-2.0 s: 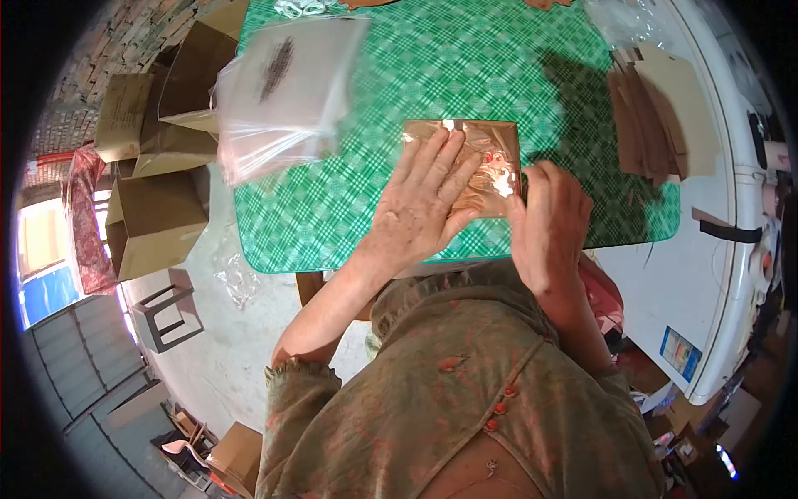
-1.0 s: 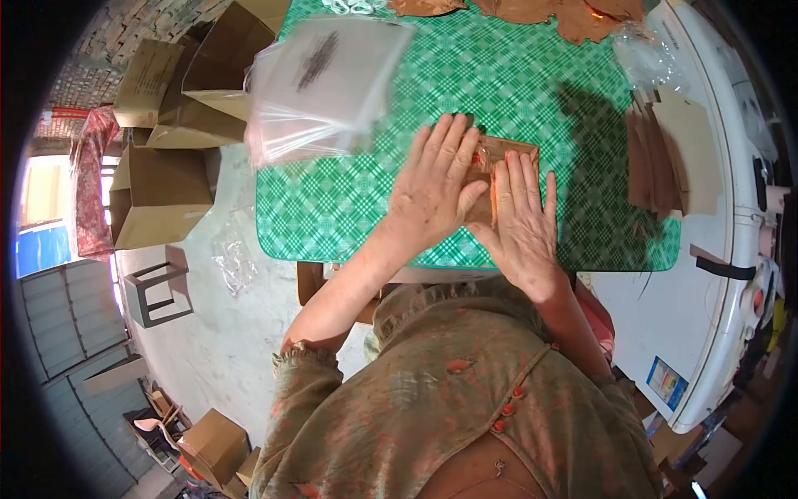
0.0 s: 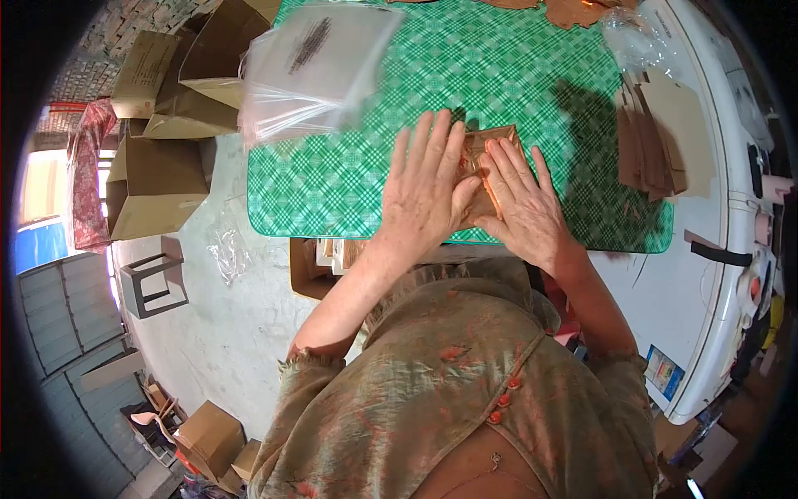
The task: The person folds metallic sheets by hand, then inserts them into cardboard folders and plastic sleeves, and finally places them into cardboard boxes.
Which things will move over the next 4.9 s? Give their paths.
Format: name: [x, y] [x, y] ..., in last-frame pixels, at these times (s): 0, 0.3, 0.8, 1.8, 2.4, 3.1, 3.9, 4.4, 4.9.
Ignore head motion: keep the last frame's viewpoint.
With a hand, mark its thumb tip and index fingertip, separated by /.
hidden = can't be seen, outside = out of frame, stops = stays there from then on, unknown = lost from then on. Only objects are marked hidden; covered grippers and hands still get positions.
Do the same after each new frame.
folded copper foil sheet: [471, 178] [477, 177] [479, 176] [481, 178] [481, 178] [488, 179] [478, 204] stops
left hand: [473, 181]/[456, 124] [485, 191]/[482, 139] [486, 192]/[496, 148] unknown
right hand: [476, 220]/[489, 156] [484, 211]/[491, 153] [534, 166]/[537, 136] [512, 134]/[519, 118] [514, 119]/[521, 116] [535, 160]/[540, 142] [506, 245]/[501, 222] [491, 261]/[500, 205] [494, 221]/[515, 161]

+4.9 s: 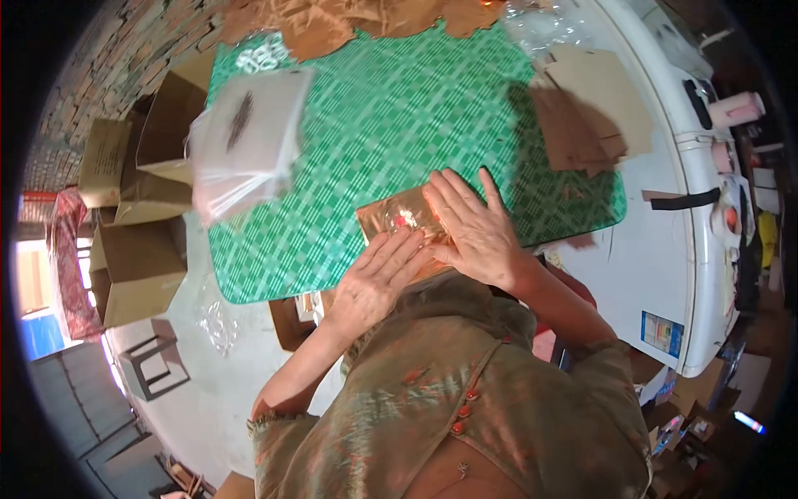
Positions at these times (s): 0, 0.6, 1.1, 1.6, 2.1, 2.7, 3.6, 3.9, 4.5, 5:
folded copper foil sheet: [411, 233] [421, 231] [420, 231] [415, 237] [420, 245] [424, 244] [420, 237] [409, 201] [425, 161] [426, 131]
cardboard backing card with hang slot: [601, 102] [601, 102] [600, 89] [490, 68] [413, 140] stops
small white ribbon coil: hidden hidden hidden hidden hidden [224, 55] [350, 161] [350, 161] hidden hidden
left hand: [400, 278]/[424, 248] [402, 280]/[426, 247] [402, 279]/[427, 248] [399, 281]/[425, 251] [403, 290]/[425, 262] [406, 289]/[428, 260] [402, 282]/[418, 240] [364, 239]/[379, 213] [372, 137]/[391, 143] [391, 98]/[389, 117]
right hand: [430, 245]/[436, 184] [594, 61]/[589, 41] [593, 44]/[596, 43] [495, 8]/[484, 1] [333, 61]/[333, 59] [272, 44]/[269, 42] [417, 133]/[414, 130] [440, 126]/[423, 119] [446, 100]/[440, 115] [443, 80]/[444, 100]

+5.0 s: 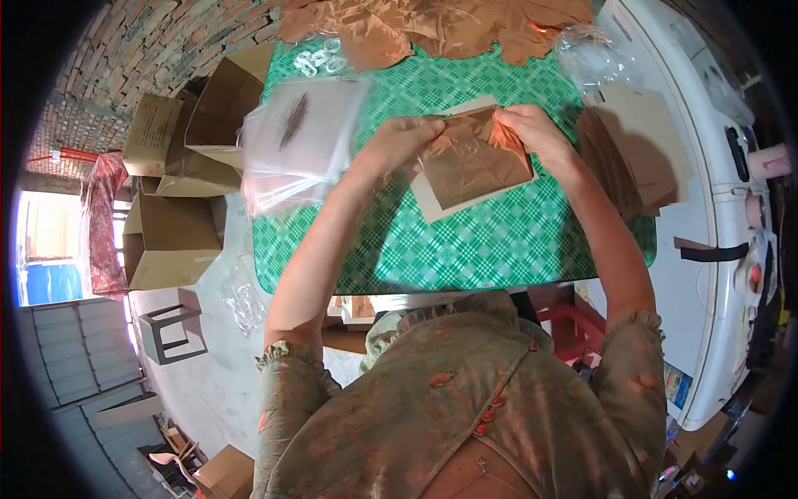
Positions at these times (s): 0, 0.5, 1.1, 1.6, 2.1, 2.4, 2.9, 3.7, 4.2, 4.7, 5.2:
folded copper foil sheet: [474, 158] [474, 161] [467, 156] [467, 155] [467, 154] [468, 154] [463, 154] [458, 250] [444, 253] stops
cardboard backing card with hang slot: [468, 158] [468, 158] [468, 158] [468, 158] [468, 158] [468, 158] [460, 156] [455, 242] stops
left hand: [443, 124]/[440, 141] [429, 138]/[433, 136] [470, 181]/[471, 144] [482, 190]/[473, 142] [486, 193]/[476, 144] [482, 192]/[474, 146] [479, 188]/[476, 144] [460, 284]/[470, 241] [421, 253]/[419, 204] [395, 254]/[392, 221] [454, 255]/[453, 209]
right hand: [495, 110]/[494, 129] [491, 117]/[499, 136] [490, 113]/[501, 133] [488, 112]/[499, 128] [494, 112]/[502, 119] [478, 149]/[478, 115] [479, 149]/[485, 105] [492, 246]/[499, 197] [457, 268]/[463, 218] stops

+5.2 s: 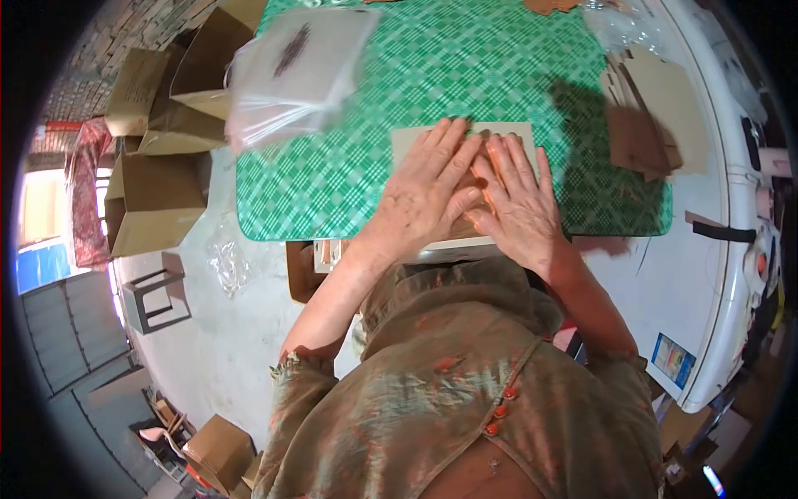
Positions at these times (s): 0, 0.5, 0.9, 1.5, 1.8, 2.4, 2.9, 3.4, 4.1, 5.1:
folded copper foil sheet: [464, 187] [475, 189] [482, 212] [483, 218] [487, 218] [493, 213] [543, 206] [545, 181] [567, 216] [569, 218]
cardboard backing card with hang slot: [464, 186] [471, 191] [478, 209] [478, 214] [482, 214] [490, 209] [539, 202] [539, 178] [563, 213] [564, 213]
clear plastic sleeve: [308, 60] [308, 60] [308, 60] [308, 60] [308, 60] [317, 60] [442, 85] [429, 104] [428, 113] [425, 119]
left hand: [476, 190]/[477, 139] [474, 190]/[473, 138] [479, 214]/[481, 161] [470, 202]/[472, 146] [327, 65]/[308, 55] [320, 66]/[312, 67] [439, 132]/[425, 125] [449, 143]/[439, 135] [459, 148]/[448, 137] [465, 168]/[456, 155]
right hand: [475, 211]/[480, 154] [538, 225]/[553, 184] [501, 263]/[489, 252] [495, 237]/[467, 238] [503, 235]/[469, 239] [509, 232]/[474, 237] [551, 230]/[510, 235] [556, 200]/[523, 200] [573, 238]/[542, 232] [577, 236]/[544, 233]

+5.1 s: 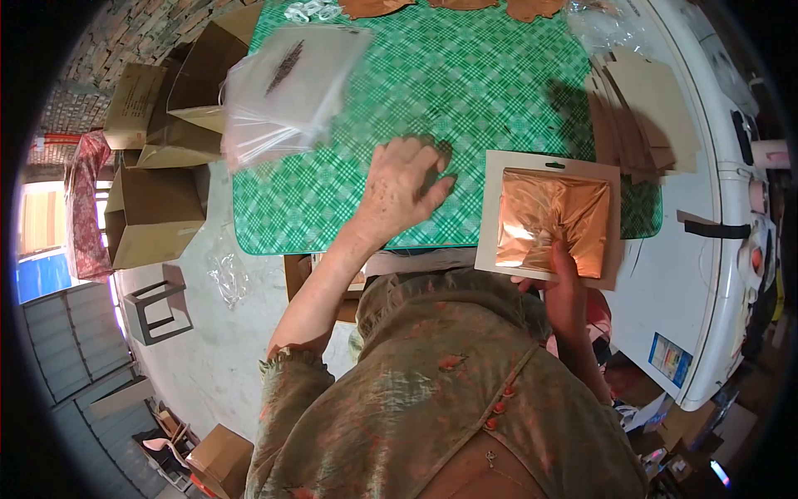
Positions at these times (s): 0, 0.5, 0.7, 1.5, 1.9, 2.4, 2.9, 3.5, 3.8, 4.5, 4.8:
folded copper foil sheet: [554, 225] [536, 230] [508, 237] [507, 224] [503, 223] [503, 219] [501, 213] [503, 204] [500, 217] [478, 222] [475, 222]
cardboard backing card with hang slot: [549, 220] [534, 225] [508, 232] [508, 222] [504, 220] [505, 217] [501, 212] [500, 202] [499, 214] [474, 216] [473, 218]
clear plastic sleeve: [409, 135] [409, 137] [410, 136] [413, 136] [412, 137] [416, 128] [413, 125] [414, 122] [415, 126] [423, 125] [441, 120]
left hand: [449, 181]/[439, 169] [442, 173]/[434, 169] [445, 178]/[437, 176] [462, 165]/[453, 160] [469, 165]/[459, 157] [484, 143]/[470, 144] [484, 140]/[469, 135] [483, 135]/[469, 130] [488, 153]/[476, 145] [500, 204]/[492, 183] [388, 208]/[384, 211]
right hand: [562, 242]/[530, 240] [547, 249]/[516, 259] [526, 254]/[503, 258] [523, 234]/[514, 246] [519, 232]/[512, 251] [522, 229]/[511, 263] [521, 223]/[513, 254] [523, 211]/[519, 244] [518, 228]/[516, 261] [491, 243]/[468, 245] [489, 241]/[464, 242]

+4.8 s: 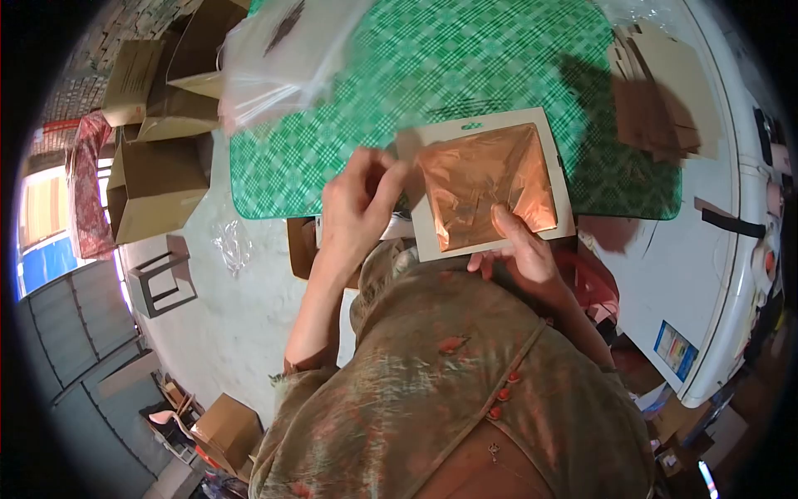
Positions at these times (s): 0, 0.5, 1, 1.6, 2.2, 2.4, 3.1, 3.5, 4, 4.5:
folded copper foil sheet: [487, 186] [473, 192] [472, 208] [442, 189] [436, 177] [437, 178] [449, 192] [453, 196] [461, 200] [460, 215]
cardboard backing card with hang slot: [485, 182] [469, 186] [469, 202] [440, 184] [433, 173] [433, 173] [446, 188] [451, 192] [457, 197] [460, 213]
clear plastic sleeve: [454, 75] [457, 83] [464, 97] [392, 73] [388, 75] [390, 70] [409, 79] [412, 85] [426, 87] [444, 108]
left hand: [393, 167]/[388, 170] [413, 231]/[412, 227] [413, 241]/[419, 226] [394, 245]/[393, 217] [377, 228]/[386, 211] [380, 226]/[388, 210] [389, 235]/[394, 218] [392, 237]/[397, 217] [399, 239]/[404, 221] [402, 249]/[409, 230]
right hand: [503, 208]/[475, 207] [504, 257]/[492, 254] [538, 233]/[523, 234] [663, 20]/[662, 23] outside outside outside [628, 64]/[626, 49] [548, 230]/[552, 217] [548, 219]/[554, 210]

